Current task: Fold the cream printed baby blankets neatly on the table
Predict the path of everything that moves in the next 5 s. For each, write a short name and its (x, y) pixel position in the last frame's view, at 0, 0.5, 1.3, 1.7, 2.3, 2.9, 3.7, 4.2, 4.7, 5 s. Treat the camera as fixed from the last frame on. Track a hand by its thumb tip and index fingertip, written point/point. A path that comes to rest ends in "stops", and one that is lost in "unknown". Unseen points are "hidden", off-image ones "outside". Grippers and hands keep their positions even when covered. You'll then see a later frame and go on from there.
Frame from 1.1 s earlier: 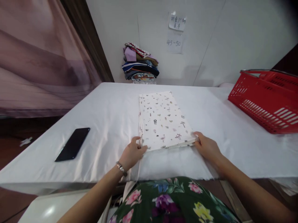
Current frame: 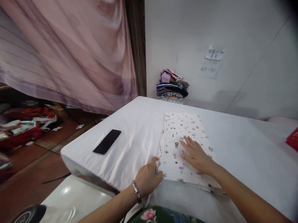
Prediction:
cream printed baby blanket: (184, 142) (184, 141) (183, 138) (183, 139) (183, 139) (182, 139) (180, 138) stops
left hand: (159, 172)/(158, 160) (162, 164)/(158, 159) (165, 136)/(163, 138) (163, 135)/(160, 140) (161, 149)/(161, 149) (162, 149)/(160, 150) (163, 149)/(161, 147) (160, 153)/(163, 147) (160, 154)/(162, 151) (160, 154)/(162, 153)
right hand: (183, 156)/(180, 141) (168, 153)/(166, 140) stops

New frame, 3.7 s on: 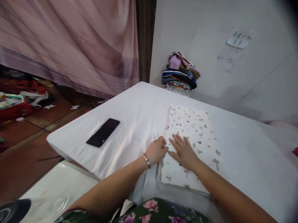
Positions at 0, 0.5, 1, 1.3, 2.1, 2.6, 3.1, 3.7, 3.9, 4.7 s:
left hand: (167, 148)/(166, 145) (164, 152)/(168, 146) (163, 153)/(166, 149) (163, 153)/(165, 152) stops

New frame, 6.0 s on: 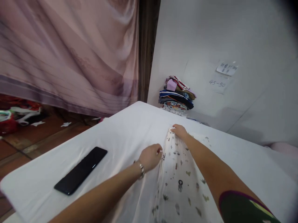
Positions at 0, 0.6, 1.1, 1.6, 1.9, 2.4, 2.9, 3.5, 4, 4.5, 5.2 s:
cream printed baby blanket: (189, 177) (187, 178) (186, 177) (185, 176) (185, 176) (187, 176) (190, 177) (195, 183) (195, 183) (190, 178) (190, 179)
left hand: (161, 153)/(162, 153) (171, 133)/(172, 131) (171, 133)/(172, 131) (171, 133)/(172, 130) (171, 134)/(172, 130) (171, 133)/(172, 129) (181, 145)/(178, 138) (169, 160)/(166, 162) (166, 158)/(164, 160) (168, 149)/(166, 150) (170, 144)/(167, 145)
right hand: (172, 130)/(172, 127) (178, 129)/(175, 124) (196, 136)/(195, 131) (204, 138)/(201, 135) (206, 137)/(204, 133) (198, 141)/(199, 137) (196, 153)/(197, 145) (191, 215)/(186, 185) (208, 215)/(204, 190) (203, 211)/(200, 190) (209, 206)/(208, 185)

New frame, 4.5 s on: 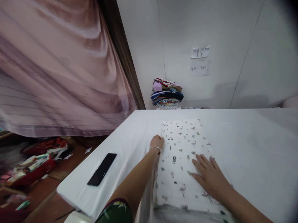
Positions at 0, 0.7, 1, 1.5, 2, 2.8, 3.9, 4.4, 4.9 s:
left hand: (162, 138)/(162, 140) (164, 134)/(163, 136) (164, 131)/(163, 133) (163, 128)/(162, 130) (164, 125)/(163, 126) (172, 127)/(169, 123) (167, 172)/(169, 160) (159, 148)/(159, 148) (163, 140)/(161, 140)
right hand: (194, 174)/(192, 161) (198, 169)/(197, 155) (200, 169)/(200, 156) (200, 170)/(199, 158) (201, 170)/(199, 157) (201, 170)/(199, 157) (215, 180)/(212, 164) outside/(187, 193) outside/(177, 198)

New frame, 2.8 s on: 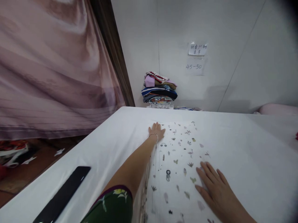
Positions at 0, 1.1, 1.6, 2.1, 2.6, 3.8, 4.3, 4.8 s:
cream printed baby blanket: (179, 165) (180, 173) (180, 177) (180, 173) (179, 172) (181, 176) (182, 176) (182, 178)
left hand: (165, 131)/(162, 125) (159, 199)/(162, 179) (150, 161)/(150, 161) (155, 149)/(152, 149) (153, 148)/(152, 149) (151, 174)/(154, 159) outside outside
right hand: (199, 188)/(196, 170) (220, 208)/(213, 182) outside outside outside outside/(232, 199) outside/(251, 212) outside

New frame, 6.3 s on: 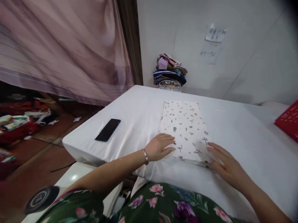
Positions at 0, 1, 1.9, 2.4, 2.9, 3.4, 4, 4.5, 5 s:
left hand: (172, 148)/(175, 143) (163, 132)/(160, 134) (163, 134)/(159, 135) (164, 134)/(159, 136) (160, 132)/(160, 134) (160, 131)/(159, 133) (162, 131)/(159, 134) (160, 133)/(158, 135) (159, 132)/(160, 131)
right hand: (212, 161)/(207, 149) (171, 149)/(166, 143) (164, 132)/(162, 125) (164, 131)/(162, 124) (162, 134)/(161, 126) (163, 146)/(161, 136) (164, 128)/(163, 122) (160, 127)/(161, 121) (160, 117)/(163, 112)

